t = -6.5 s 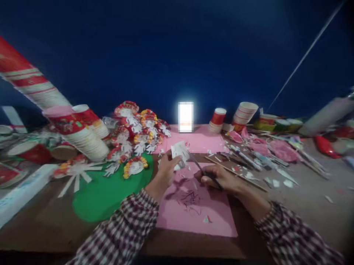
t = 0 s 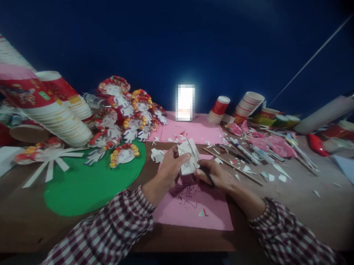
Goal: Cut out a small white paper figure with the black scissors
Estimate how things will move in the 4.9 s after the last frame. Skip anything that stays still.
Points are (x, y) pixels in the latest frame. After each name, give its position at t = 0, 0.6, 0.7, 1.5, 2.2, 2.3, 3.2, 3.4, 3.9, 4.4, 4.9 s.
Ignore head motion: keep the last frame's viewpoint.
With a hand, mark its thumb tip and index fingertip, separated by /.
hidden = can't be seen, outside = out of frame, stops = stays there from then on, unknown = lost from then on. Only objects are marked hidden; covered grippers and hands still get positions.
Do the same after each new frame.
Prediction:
left hand: (193, 154)/(187, 149) (192, 151)/(189, 147) (187, 146)/(187, 145) (190, 152)/(183, 142) (189, 153)/(183, 142) (189, 153)/(184, 143) (191, 153)/(185, 143) (191, 153)/(184, 142) (191, 153)/(185, 143) (191, 153)/(185, 144) (190, 150)/(187, 143)
right hand: (193, 173)/(197, 176) (193, 172)/(198, 174) (197, 169)/(200, 174) (196, 174)/(195, 177) (194, 176)/(197, 177) (193, 176)/(198, 177) (195, 178)/(196, 177) (195, 177)/(198, 176) (195, 176)/(196, 175) (195, 177)/(197, 175) (202, 175)/(197, 179)

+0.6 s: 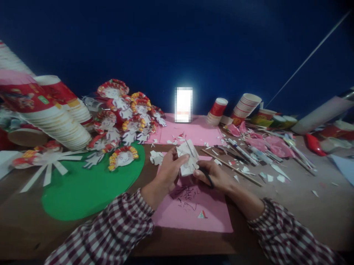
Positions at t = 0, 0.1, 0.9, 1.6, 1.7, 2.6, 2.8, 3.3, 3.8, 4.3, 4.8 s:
left hand: (191, 153)/(187, 149) (185, 148)/(185, 147) (188, 154)/(182, 144) (188, 155)/(182, 144) (188, 155)/(182, 145) (190, 155)/(184, 145) (190, 155)/(183, 144) (190, 155)/(183, 145) (190, 155)/(184, 146) (188, 152)/(185, 145) (188, 153)/(182, 144)
right hand: (192, 174)/(197, 176) (195, 171)/(198, 176) (195, 175)/(194, 178) (192, 178)/(196, 179) (192, 178)/(197, 179) (194, 180)/(195, 178) (194, 179)/(197, 178) (193, 178)/(195, 177) (194, 179)/(196, 177) (201, 177)/(196, 181) (195, 181)/(193, 179)

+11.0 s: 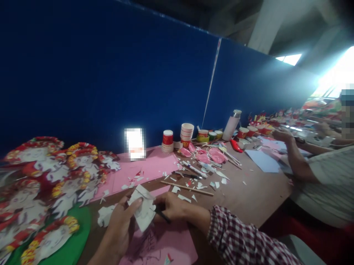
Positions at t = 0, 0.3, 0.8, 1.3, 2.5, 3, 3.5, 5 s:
right hand: (154, 221)/(148, 218) (152, 223)/(149, 219) (149, 225)/(146, 220) (149, 224)/(148, 220) (148, 226)/(147, 220) (146, 230)/(144, 220) stops

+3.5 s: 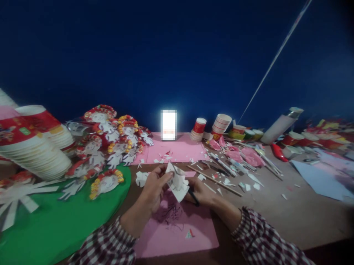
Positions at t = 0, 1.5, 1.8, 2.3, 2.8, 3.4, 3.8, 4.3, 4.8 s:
small white paper piece: (178, 183) (182, 182) (183, 181) (183, 180) (179, 177) (176, 177) (175, 177) (173, 174) (172, 175)
black scissors: (192, 193) (195, 199) (192, 197) (192, 195) (187, 190) (185, 186) (185, 185) stops
left hand: (178, 172)/(173, 166) (180, 174)/(174, 168) (181, 175)/(173, 167) (179, 173)/(172, 166) (181, 174)/(172, 160) (184, 180)/(173, 160) stops
right hand: (179, 201)/(177, 197) (178, 200)/(180, 195) (179, 198)/(180, 192) (179, 197)/(180, 194) (182, 193)/(184, 195) (185, 192)/(185, 191) stops

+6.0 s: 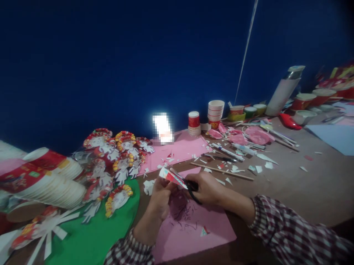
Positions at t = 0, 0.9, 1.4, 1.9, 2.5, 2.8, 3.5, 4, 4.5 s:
small white paper piece: (170, 177) (170, 177) (171, 176) (171, 178) (170, 177) (170, 175) (173, 176) (177, 174) (184, 179)
black scissors: (185, 183) (186, 184) (185, 184) (186, 184) (185, 184) (184, 182) (186, 184) (192, 168) (193, 169)
left hand: (182, 181)/(175, 178) (183, 180)/(175, 177) (182, 179)/(176, 178) (176, 177)/(169, 166) (176, 178)/(170, 175) (177, 178)/(170, 175) (178, 177)/(170, 175) (175, 176)/(168, 167) (180, 178)/(174, 167)
right hand: (189, 190)/(189, 190) (189, 190)/(188, 192) (188, 191)/(188, 191) (190, 190)/(189, 191) (189, 191)/(189, 192) (189, 191)/(188, 192) (189, 191)/(189, 193) (184, 173)/(186, 176) (187, 176)/(185, 172)

